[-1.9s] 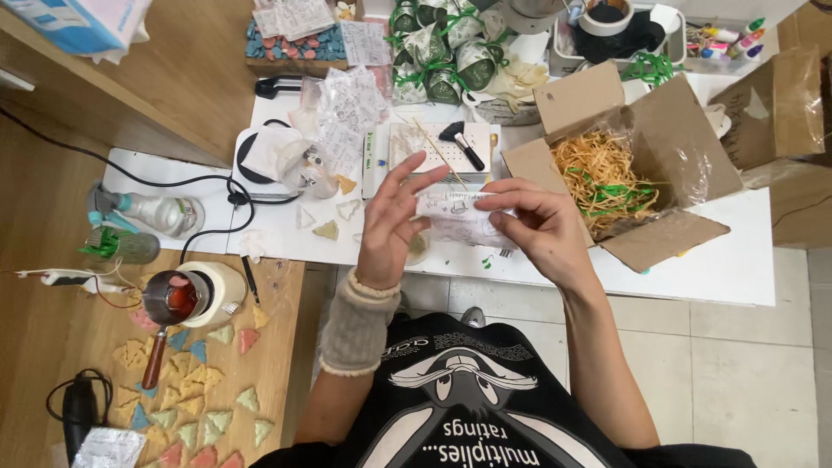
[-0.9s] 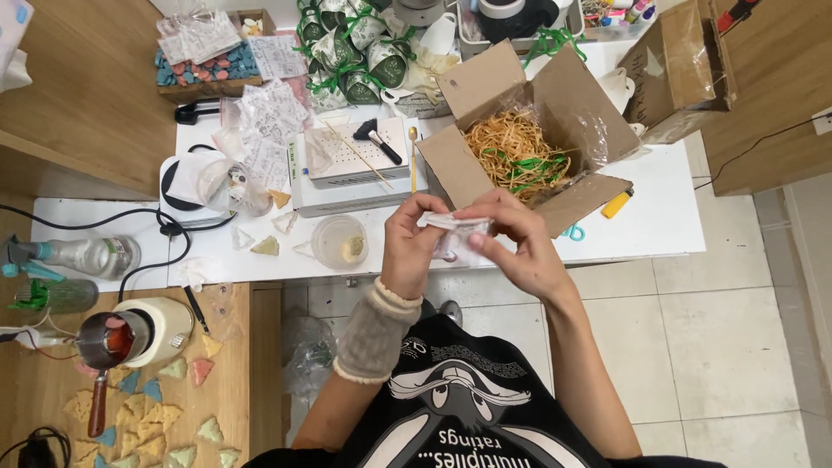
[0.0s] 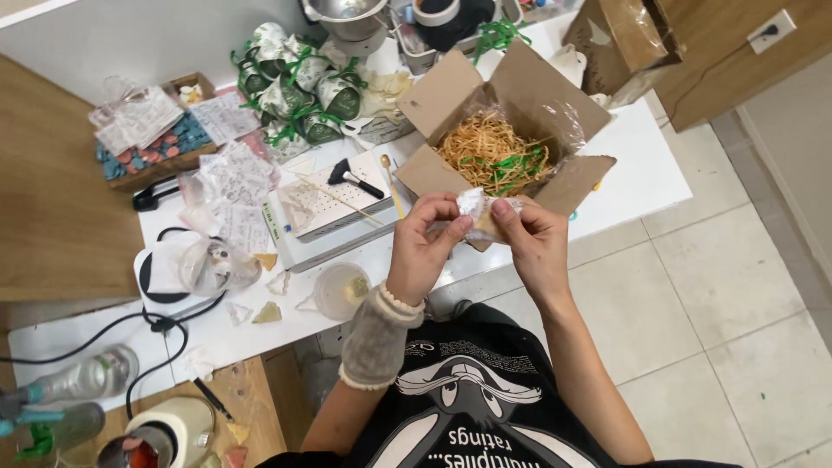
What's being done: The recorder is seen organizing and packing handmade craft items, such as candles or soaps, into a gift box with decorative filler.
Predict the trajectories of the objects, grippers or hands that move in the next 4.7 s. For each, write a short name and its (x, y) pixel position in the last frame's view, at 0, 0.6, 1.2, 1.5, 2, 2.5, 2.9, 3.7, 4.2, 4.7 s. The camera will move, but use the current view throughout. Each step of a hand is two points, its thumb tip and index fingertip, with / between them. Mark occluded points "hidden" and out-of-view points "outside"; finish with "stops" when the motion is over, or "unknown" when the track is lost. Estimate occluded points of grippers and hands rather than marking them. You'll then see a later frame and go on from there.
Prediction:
clear packet with label and yellow triangular piece: (485, 216) (567, 174) (525, 149) (535, 142) (540, 117) (506, 133) (535, 120) hidden hidden hidden
green and white petal-fold gift box: (568, 64) (568, 64) (568, 64) (571, 65) outside (680, 54) (641, 66) (684, 23) (673, 66) (688, 66)
left hand: (466, 221)/(464, 223) (547, 178)/(554, 175) (518, 159)/(518, 158) (528, 152)/(527, 151) (536, 132)/(529, 104) (505, 151)/(495, 149) (523, 130)/(414, 130) (555, 125)/(549, 80) (532, 119)/(478, 92) (536, 122)/(528, 93)
right hand: (500, 206)/(487, 221) (585, 175)/(573, 168) (528, 135)/(526, 139) (544, 121)/(535, 122) (664, 25)/(667, 18) (627, 119)/(621, 99) (588, 122)/(568, 97) (573, 99)/(562, 81) (578, 113)/(574, 100) (574, 115)/(568, 100)

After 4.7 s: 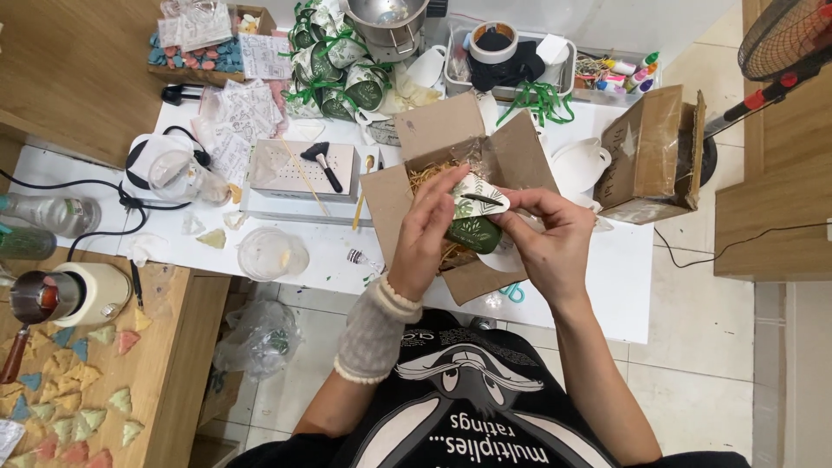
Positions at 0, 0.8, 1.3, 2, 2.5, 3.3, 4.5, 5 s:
clear packet with label and yellow triangular piece: hidden (480, 217) (470, 248) hidden hidden hidden hidden hidden
green and white petal-fold gift box: (478, 217) (451, 216) (434, 222) (444, 258) (369, 269) (267, 197) (343, 162) (343, 162)
left hand: (449, 200)/(465, 170) (418, 191)/(428, 169) (406, 200)/(417, 183) (423, 250)/(425, 232) (349, 264)/(330, 224) (239, 187)/(252, 165) (289, 193)/(305, 175) (379, 200)/(390, 193)
right hand: (498, 210)/(498, 193) (489, 228)/(492, 193) (498, 263)/(466, 242) (463, 253)/(485, 230) (396, 270)/(399, 213) (273, 203)/(278, 170) (407, 185)/(409, 171) (483, 174)/(489, 184)

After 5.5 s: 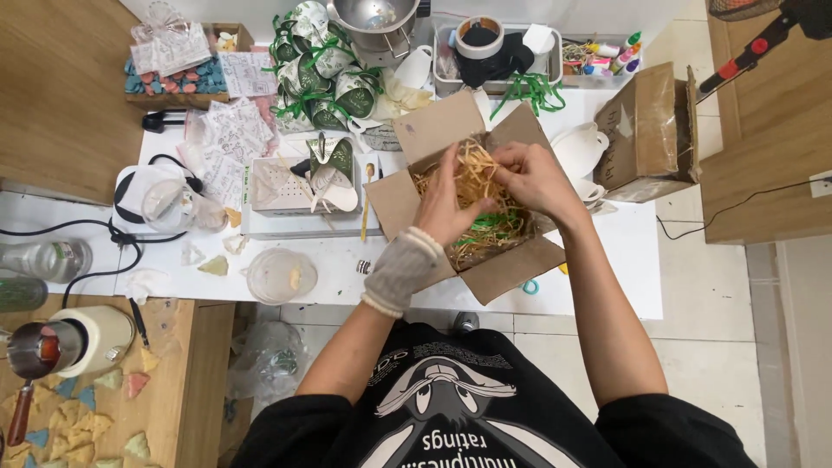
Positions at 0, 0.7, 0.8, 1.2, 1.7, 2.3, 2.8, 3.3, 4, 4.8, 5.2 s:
bunch of tan shredded paper: (474, 169) (537, 147) (509, 152) (574, 147) (539, 153) (636, 148) (531, 152) (466, 180) (466, 196) (463, 203) (444, 197)
left hand: (489, 200)/(454, 140) (470, 217)/(458, 137) (502, 221)/(482, 139) (442, 214)/(447, 204) (523, 202)/(511, 154) (452, 198)/(447, 193) (449, 168)/(485, 143) (422, 159)/(464, 145) (448, 169)/(480, 150) (420, 166)/(465, 151) (422, 167)/(452, 167)
right hand: (493, 172)/(488, 167) (543, 125)/(546, 123) (514, 135)/(520, 120) (600, 118)/(610, 100) (568, 118)/(572, 103) (669, 124)/(689, 102) (566, 121)/(576, 101) (464, 205)/(464, 164) (454, 191)/(465, 145) (454, 187)/(463, 134) (452, 204)/(456, 182)

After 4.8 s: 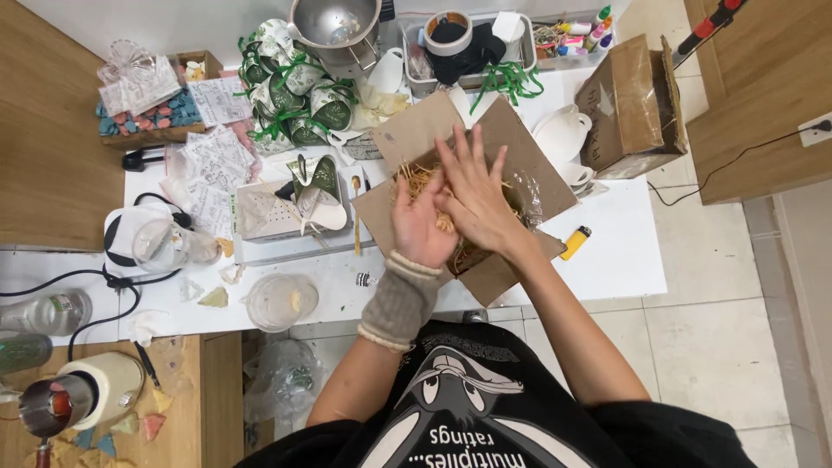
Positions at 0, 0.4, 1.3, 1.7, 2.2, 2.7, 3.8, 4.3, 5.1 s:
green and white petal-fold gift box: (318, 191) (318, 191) (342, 184) (355, 184) (367, 182) (360, 186) (350, 180) (412, 183) (353, 185)
bunch of tan shredded paper: (445, 211) (425, 207) (360, 212) hidden hidden hidden (366, 186) (424, 186) (358, 191)
left hand: (397, 178)/(441, 158) (400, 179)/(430, 175) (341, 190)/(321, 133) (364, 192)/(343, 137) (367, 206)/(347, 138) (360, 191)/(327, 139) (348, 185)/(313, 146) (415, 182)/(382, 136) (345, 191)/(323, 148)
right hand: (434, 197)/(436, 142) (433, 214)/(434, 192) (385, 212)/(371, 187) (372, 201)/(388, 193) (387, 197)/(395, 124) (406, 227)/(372, 211) (502, 167)/(508, 164) (426, 201)/(440, 180) (525, 126)/(518, 124)

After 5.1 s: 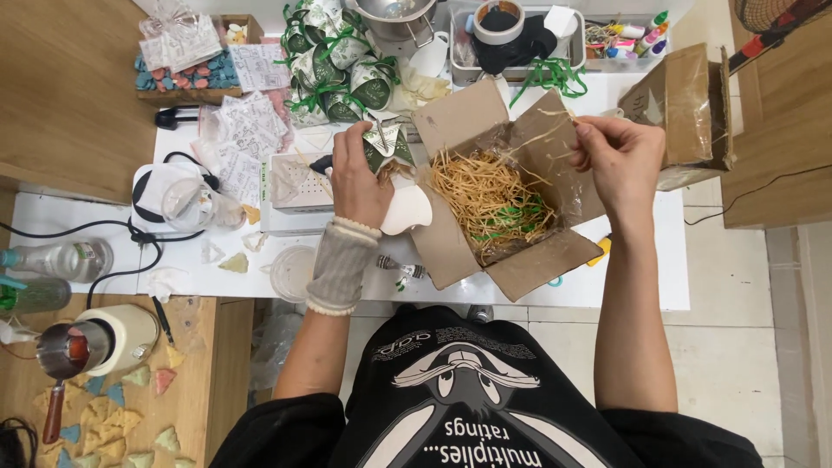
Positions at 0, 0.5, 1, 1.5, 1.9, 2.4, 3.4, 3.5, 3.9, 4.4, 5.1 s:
green and white petal-fold gift box: (393, 166) (404, 170) (342, 164) (342, 176) (350, 184) stops
bunch of tan shredded paper: (397, 173) (419, 178) hidden hidden hidden hidden hidden hidden hidden hidden hidden
small bunch of tan shredded paper: hidden hidden hidden (485, 165) (520, 144) (532, 159) (596, 140) (546, 166) (474, 181) (468, 185) (487, 199)
left hand: (383, 171)/(368, 124) (429, 194)/(382, 142) (354, 167)/(313, 125) (360, 185)/(309, 135) (534, 193)/(504, 127) (540, 216)/(528, 136) (510, 187)/(526, 191) (479, 166)/(526, 169) (439, 161)/(488, 142) (418, 155)/(465, 137) (487, 178)/(492, 151)
right hand: (581, 124)/(574, 121) (464, 203)/(433, 164) (525, 161)/(517, 139) (482, 176)/(486, 172) (537, 132)/(534, 126) (540, 149)/(541, 122) (634, 105)/(636, 95) (563, 140)/(560, 124) (459, 198)/(454, 159) (468, 226)/(468, 187) (492, 202)/(486, 205)

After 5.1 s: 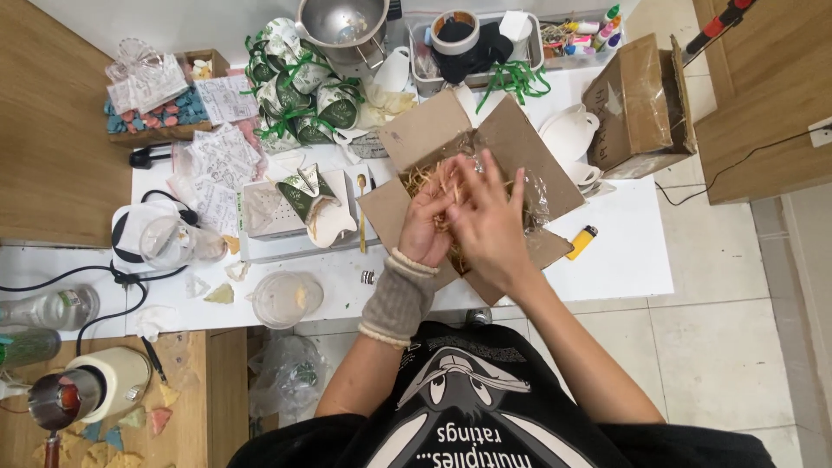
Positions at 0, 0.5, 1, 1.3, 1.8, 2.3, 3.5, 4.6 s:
green and white petal-fold gift box: (315, 204) (315, 204) (315, 204) (315, 204) (315, 204) (315, 204) (317, 176) (388, 188)
small bunch of tan shredded paper: (449, 205) (414, 184) (453, 195) (423, 207) (416, 213) (409, 220) (415, 162) (385, 190)
left hand: (446, 185)/(450, 158) (413, 167)/(424, 142) (474, 206)/(430, 153) (395, 181)/(448, 165) (380, 181)/(415, 152) (385, 186)/(406, 162) (332, 178)/(297, 143) (363, 168)/(362, 150)
right hand: (450, 208)/(449, 211) (472, 183)/(469, 184) (468, 169)/(452, 173) (433, 192)/(420, 179) (401, 280)/(384, 219) (420, 227)/(410, 212) (423, 171)/(417, 166) (432, 248)/(402, 199)

